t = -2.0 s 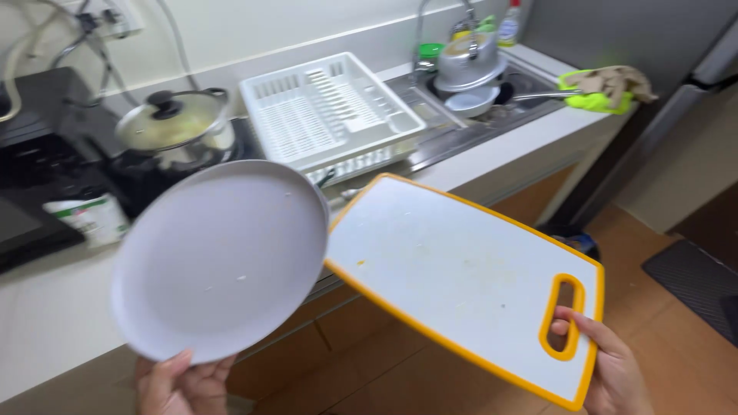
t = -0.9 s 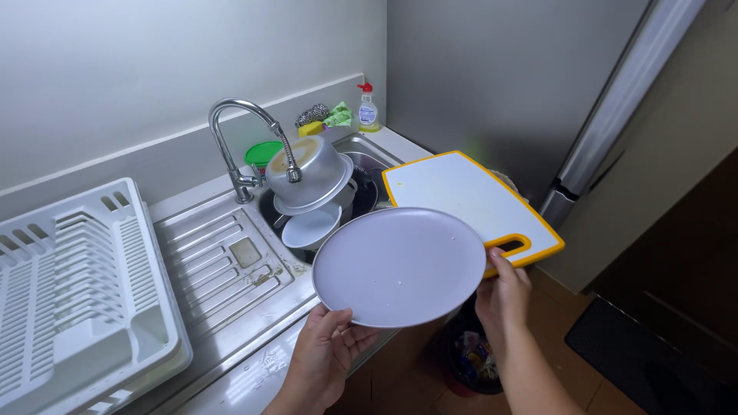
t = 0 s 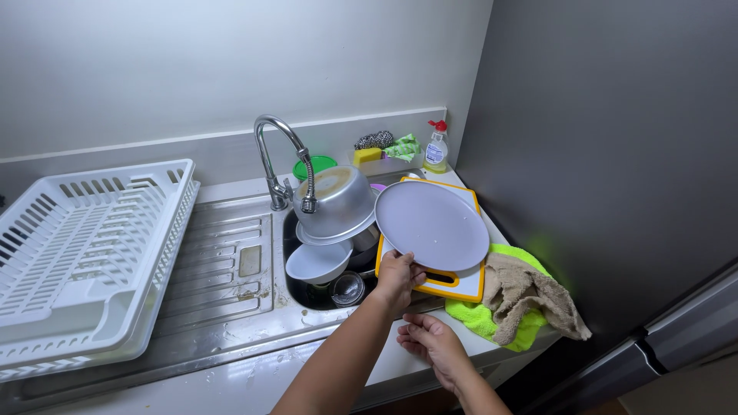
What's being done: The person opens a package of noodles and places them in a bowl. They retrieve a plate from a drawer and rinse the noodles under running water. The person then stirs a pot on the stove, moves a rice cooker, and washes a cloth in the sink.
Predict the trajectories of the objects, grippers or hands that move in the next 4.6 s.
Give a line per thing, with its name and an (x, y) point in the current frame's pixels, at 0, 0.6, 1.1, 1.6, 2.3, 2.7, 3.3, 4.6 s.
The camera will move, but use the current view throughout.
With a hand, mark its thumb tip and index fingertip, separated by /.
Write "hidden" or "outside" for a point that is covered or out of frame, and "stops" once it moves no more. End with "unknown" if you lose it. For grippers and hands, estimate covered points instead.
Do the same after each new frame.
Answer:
round lavender plate: (431, 226) (418, 243) stops
beige cloth: (530, 297) (530, 297) (530, 297) (514, 318) (514, 202) (412, 256) (298, 316) (301, 312)
chrome faucet handle: (286, 190) (286, 190) (286, 190) (286, 190) (286, 190) (286, 190) (271, 205) (267, 213)
left hand: (410, 252)/(412, 249) (339, 349)/(341, 338) outside outside (287, 359)/(291, 342) (274, 274)/(275, 262) (272, 206)/(278, 199) (285, 247)/(293, 249)
right hand: (410, 325)/(404, 319) (355, 371)/(349, 354) outside (481, 332)/(520, 311) (551, 178)/(550, 182) unknown

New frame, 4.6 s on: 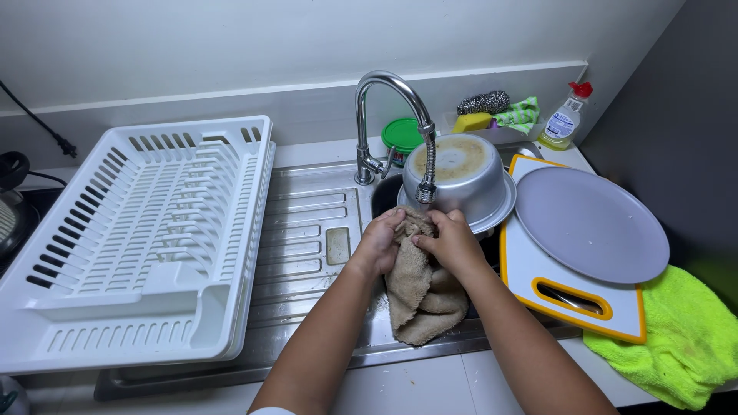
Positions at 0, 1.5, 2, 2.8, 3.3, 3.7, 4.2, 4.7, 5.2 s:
beige cloth: (420, 282) (445, 219) (450, 214) (420, 222) (425, 224) (424, 223) (423, 227) (410, 229) (429, 229)
left hand: (402, 208)/(411, 211) (412, 214)/(406, 193) (431, 221)/(424, 199) (432, 227)/(418, 201) (419, 196)/(422, 198) (441, 227)/(425, 198) (411, 202)/(422, 203) (403, 203)/(399, 199) (410, 222)/(403, 201)
right hand: (413, 240)/(426, 216) (500, 176)/(496, 183) (496, 185)/(493, 189) (426, 200)/(417, 203) (426, 213)/(425, 207) (429, 200)/(411, 210) (423, 205)/(416, 212) (420, 204)/(411, 202) (459, 207)/(456, 196)

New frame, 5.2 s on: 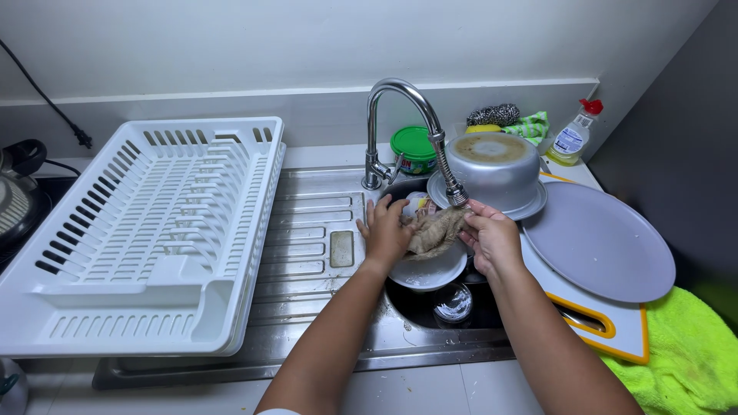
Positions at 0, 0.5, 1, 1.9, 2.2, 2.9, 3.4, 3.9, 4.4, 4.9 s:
beige cloth: (435, 232) (455, 205) (475, 187) (427, 221) (440, 200) (462, 248) (437, 227) (445, 235) (420, 239) hidden
left hand: (416, 226)/(410, 206) (457, 235)/(459, 217) (417, 232)/(413, 220) (445, 238)/(439, 209) (445, 230)/(441, 213) (459, 269)/(476, 239) (422, 206)/(428, 200) (445, 210)/(440, 206) (443, 190)/(454, 200) (478, 233)/(472, 234)
right hand: (465, 214)/(463, 203) (493, 189)/(482, 177) (552, 135)/(544, 114) (435, 214)/(425, 207) (474, 183)/(461, 172) (467, 208)/(436, 222) (448, 197)/(428, 203) (458, 201)/(433, 208) (415, 231)/(429, 240) (408, 278)/(414, 271)

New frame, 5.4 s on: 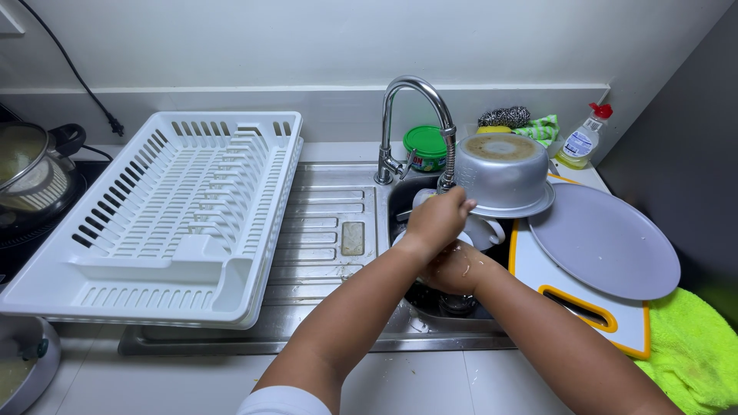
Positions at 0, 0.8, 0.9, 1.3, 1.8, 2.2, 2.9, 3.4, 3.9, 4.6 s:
beige cloth: hidden (459, 246) (464, 255) (466, 259) (409, 294) outside outside outside outside outside
left hand: (469, 203)/(459, 207) (428, 159)/(413, 142) (431, 156)/(417, 146) (413, 159)/(403, 152) (390, 284)/(379, 262) outside outside outside unknown
right hand: (423, 282)/(418, 273) (459, 254)/(469, 239) (464, 262)/(472, 246) (468, 262)/(472, 249) (430, 269)/(416, 259) (282, 349)/(264, 329) outside outside outside outside

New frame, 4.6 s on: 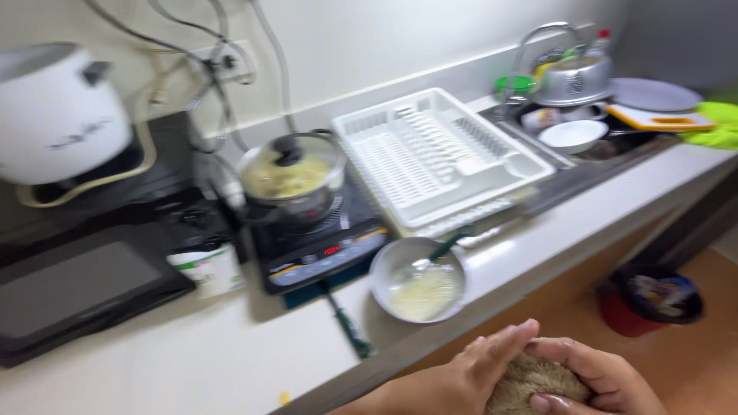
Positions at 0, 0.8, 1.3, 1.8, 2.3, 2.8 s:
beige cloth: (534, 386) (699, 203) (669, 92) (631, 78) (603, 68) (577, 94)
left hand: (501, 393)/(526, 327) outside (647, 83)/(654, 89) (643, 79)/(648, 70) (580, 60)/(579, 62) (585, 93)/(582, 98)
right hand: (549, 395)/(536, 350) (726, 189)/(660, 195) (715, 66)/(689, 87) (646, 50)/(610, 67) (619, 29)/(611, 44) (586, 116)/(584, 110)

